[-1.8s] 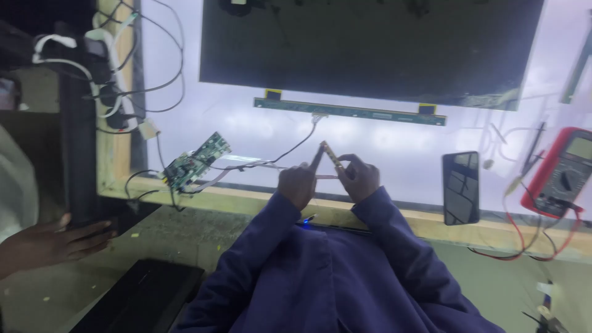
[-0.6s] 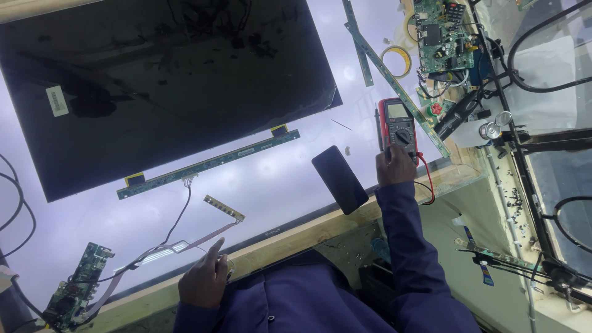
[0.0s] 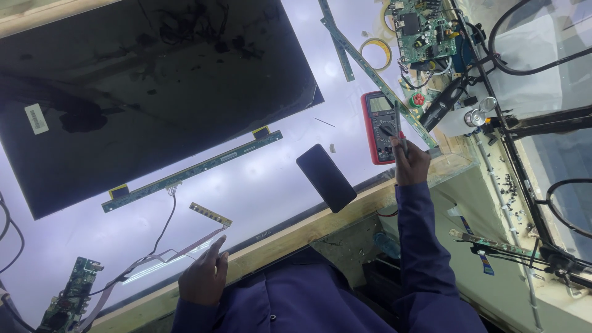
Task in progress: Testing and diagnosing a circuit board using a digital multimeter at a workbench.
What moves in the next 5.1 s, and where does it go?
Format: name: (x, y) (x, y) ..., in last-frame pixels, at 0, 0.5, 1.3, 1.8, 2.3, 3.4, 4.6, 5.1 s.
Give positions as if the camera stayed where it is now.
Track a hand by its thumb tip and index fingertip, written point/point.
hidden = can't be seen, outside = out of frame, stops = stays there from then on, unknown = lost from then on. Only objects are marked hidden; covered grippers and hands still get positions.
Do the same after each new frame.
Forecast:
red test probe with taped handle: (403, 145) (366, 125) (376, 122) (394, 125) (391, 121) (397, 119) (409, 157) (407, 164)
black test probe: (398, 123) (360, 117) (371, 111) (390, 122) (387, 117) (393, 111) (405, 148) (399, 160)
right hand: (394, 141)/(389, 146) (370, 132)/(375, 125) (380, 123)/(379, 111) (387, 132)/(401, 138) (385, 126)/(400, 134) (387, 135)/(397, 115) (386, 156)/(402, 154) (391, 162)/(400, 160)

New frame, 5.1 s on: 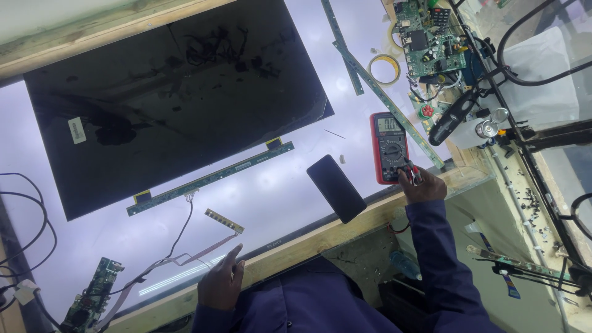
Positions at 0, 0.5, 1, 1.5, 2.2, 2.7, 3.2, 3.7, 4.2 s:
red digital multimeter: (390, 148) (369, 147) (369, 143) (369, 143) (368, 144) (368, 144) (367, 144) (360, 147) (360, 147)
red test probe with taped handle: (415, 174) (403, 167) (411, 142) (414, 137) (388, 142) (389, 141) (387, 138) (318, 250) (258, 269)
black test probe: (408, 170) (396, 163) (408, 133) (409, 133) (384, 139) (384, 137) (383, 134) (311, 240) (291, 242)
long green circuit strip: (388, 104) (388, 104) (360, 92) (364, 89) (359, 92) stops
left hand: (241, 263)/(240, 245) (246, 260)/(246, 241) (243, 263)/(241, 244) (243, 262)/(242, 243) (245, 263)/(243, 243) (244, 264)/(242, 245) (241, 265)/(240, 245) (285, 266)/(299, 261) (245, 257)/(249, 256)
right hand: (400, 172)/(410, 171) (386, 168)/(398, 159) (396, 142)/(408, 149) (399, 145)/(404, 140) (374, 150)/(384, 142) (373, 150)/(388, 144) (373, 150)/(389, 146) (313, 256)/(321, 257) (293, 243)/(285, 254)

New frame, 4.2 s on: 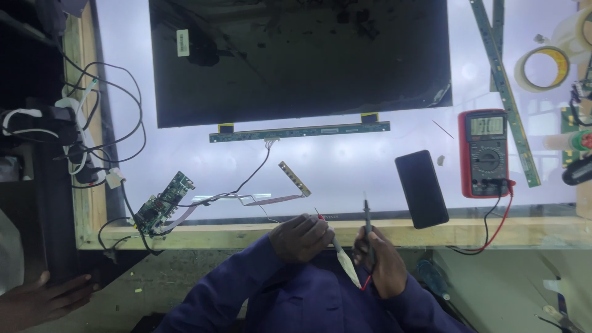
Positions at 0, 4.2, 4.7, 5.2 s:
red test probe with taped handle: (337, 247) hidden (212, 151) (218, 133)
black test probe: (368, 229) hidden (294, 158) (288, 124)
left hand: (326, 230)/(330, 230) (245, 202)/(240, 193) (209, 148)/(232, 133) (214, 130)/(238, 122)
right hand: (372, 231)/(358, 238) (381, 204)/(371, 186) (312, 139)/(297, 127) (281, 122)/(284, 122)

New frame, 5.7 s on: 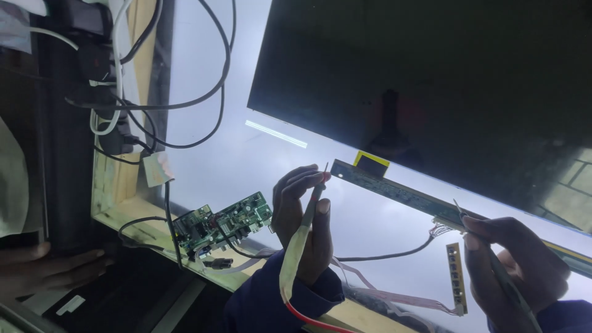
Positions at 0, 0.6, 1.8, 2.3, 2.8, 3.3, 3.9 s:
black test probe: (490, 259) (480, 249) (483, 253) (482, 252) (482, 251) (482, 252) (519, 264)
left hand: (321, 203)/(321, 182) (328, 196)/(332, 184) (331, 195)/(336, 184) stops
right hand: (476, 237)/(473, 228) (468, 234)/(470, 219) (471, 234)/(472, 225) (472, 232)/(472, 222) (472, 233)/(472, 224) (473, 234)/(472, 223) (486, 238)/(485, 233)

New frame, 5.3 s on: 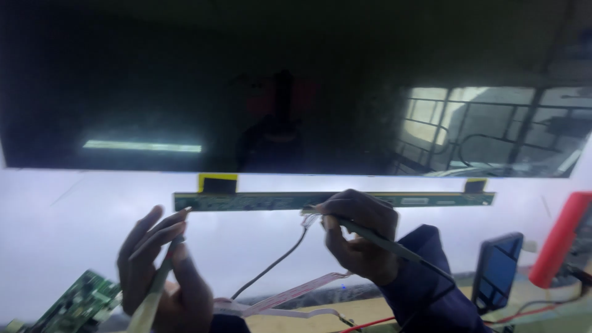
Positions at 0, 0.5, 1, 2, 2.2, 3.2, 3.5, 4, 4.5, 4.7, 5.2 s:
red digital multimeter: (566, 240) (566, 240) (566, 240) (475, 198) (445, 152) (431, 128) stops
red test probe with taped handle: (161, 276) (153, 237) (148, 216) (159, 298) (162, 301) (158, 298) (159, 299) (161, 293) (161, 293) (160, 291) (161, 297)
black test probe: (370, 236) (363, 240) outside (522, 259) (478, 213) (412, 253) (349, 239) (361, 243) (355, 245) stops
right hand: (327, 213)/(319, 215) (336, 219)/(335, 223) outside (450, 255)/(538, 232) (416, 208)/(504, 196) (427, 292)/(412, 214) (325, 222)/(328, 203) (327, 218)/(324, 219) (319, 225)/(318, 222) (317, 225)/(320, 224) (320, 228)/(320, 228)

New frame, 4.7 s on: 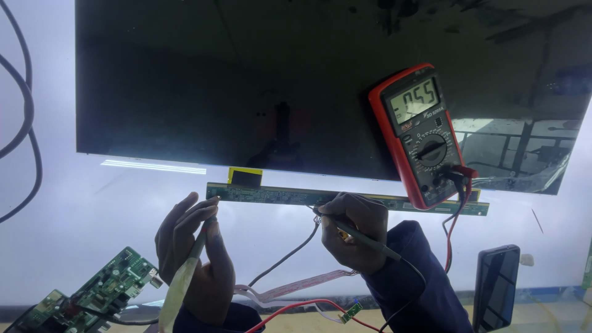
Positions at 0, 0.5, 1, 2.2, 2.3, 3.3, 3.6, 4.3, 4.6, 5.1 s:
red test probe with taped handle: (190, 261) (190, 267) (189, 269) (192, 265) (191, 266) (198, 266) (198, 263) (199, 263) (202, 263) (191, 266)
black test probe: (354, 233) (356, 236) (362, 238) (319, 235) (301, 250) (297, 233) (293, 232) (294, 232) (295, 232) (293, 236)
right hand: (322, 217)/(324, 215) (324, 219)/(324, 218) (336, 219)/(330, 220) (303, 227)/(306, 210) (284, 241)/(280, 229) (266, 206)/(270, 206) (261, 208)/(265, 204) (261, 208)/(267, 202) (261, 209)/(267, 202) (262, 209)/(259, 204)

